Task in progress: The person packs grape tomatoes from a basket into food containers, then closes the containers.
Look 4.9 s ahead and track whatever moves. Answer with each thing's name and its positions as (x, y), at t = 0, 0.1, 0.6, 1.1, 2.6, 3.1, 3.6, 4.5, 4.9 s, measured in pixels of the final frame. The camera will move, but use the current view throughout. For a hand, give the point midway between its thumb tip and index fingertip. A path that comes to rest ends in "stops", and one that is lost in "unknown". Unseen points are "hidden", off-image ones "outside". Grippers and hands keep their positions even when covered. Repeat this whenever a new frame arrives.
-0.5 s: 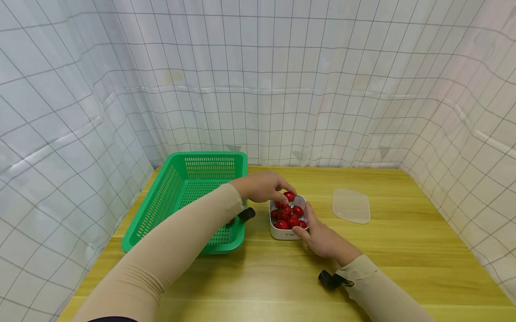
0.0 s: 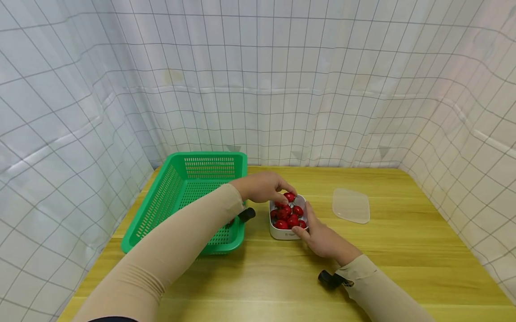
red grape tomato: (229, 219) (229, 219) (229, 219) (229, 219) (226, 219) (226, 218) (226, 217) (225, 206) (226, 193)
left hand: (284, 200) (284, 200) (279, 194) (239, 190) (222, 223) (221, 223) (222, 222) (221, 212) (222, 199)

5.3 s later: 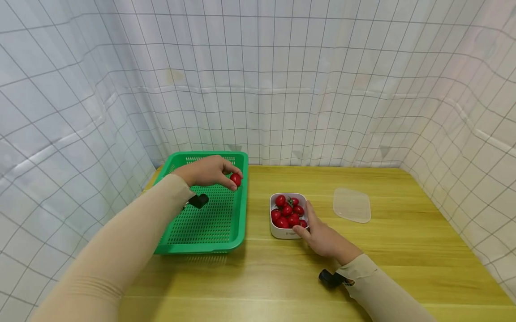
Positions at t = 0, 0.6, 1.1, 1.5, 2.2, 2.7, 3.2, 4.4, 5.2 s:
red grape tomato: (235, 180) (274, 181) (291, 187) (293, 190) (296, 191) hidden hidden hidden hidden
left hand: (232, 185) (271, 188) (287, 193) (290, 196) (292, 195) (292, 194) (295, 188) (336, 196) (336, 213)

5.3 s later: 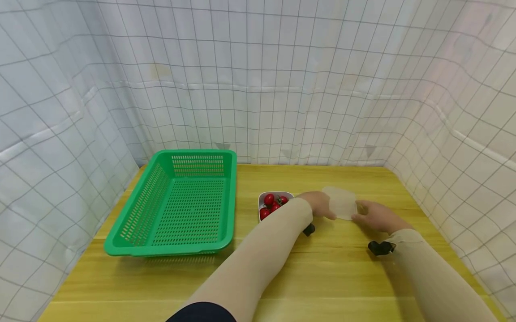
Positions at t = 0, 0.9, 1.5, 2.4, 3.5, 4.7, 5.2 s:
translucent plastic lid: (339, 203) (341, 204) (342, 200) (333, 183) (295, 178) (284, 179) (282, 180)
left hand: (322, 214) (319, 216) (323, 201) (314, 180) (277, 177) (262, 167) (260, 169)
right hand: (344, 209) (343, 210) (345, 204) (335, 183) (301, 176) (294, 166) (293, 167)

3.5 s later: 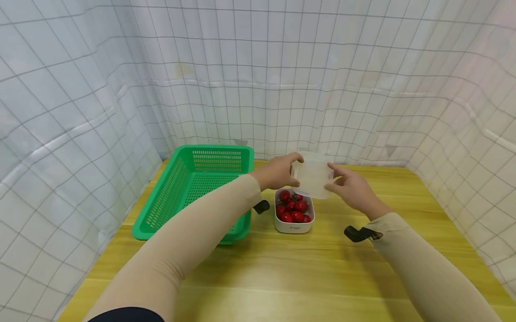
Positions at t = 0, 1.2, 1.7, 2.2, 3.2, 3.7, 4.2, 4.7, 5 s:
translucent plastic lid: (312, 175) (301, 175) (299, 177) (298, 174) (296, 190) (296, 195) (296, 200) stops
left hand: (293, 174) (279, 164) (277, 166) (275, 170) (272, 194) (274, 200) (273, 203) stops
right hand: (318, 174) (311, 163) (310, 165) (308, 167) (306, 192) (303, 201) (304, 209) (303, 209) (300, 197)

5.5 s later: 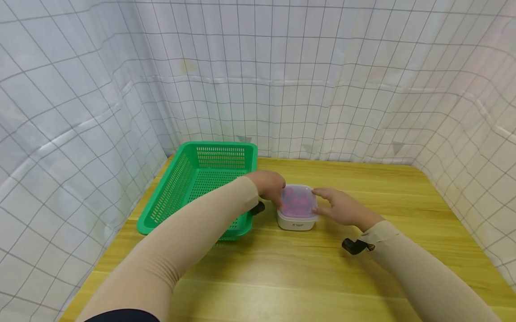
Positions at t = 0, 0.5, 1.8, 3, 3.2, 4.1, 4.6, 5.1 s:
right hand: (303, 199) (302, 201) (303, 201) (297, 201) (298, 202) (302, 209) stops

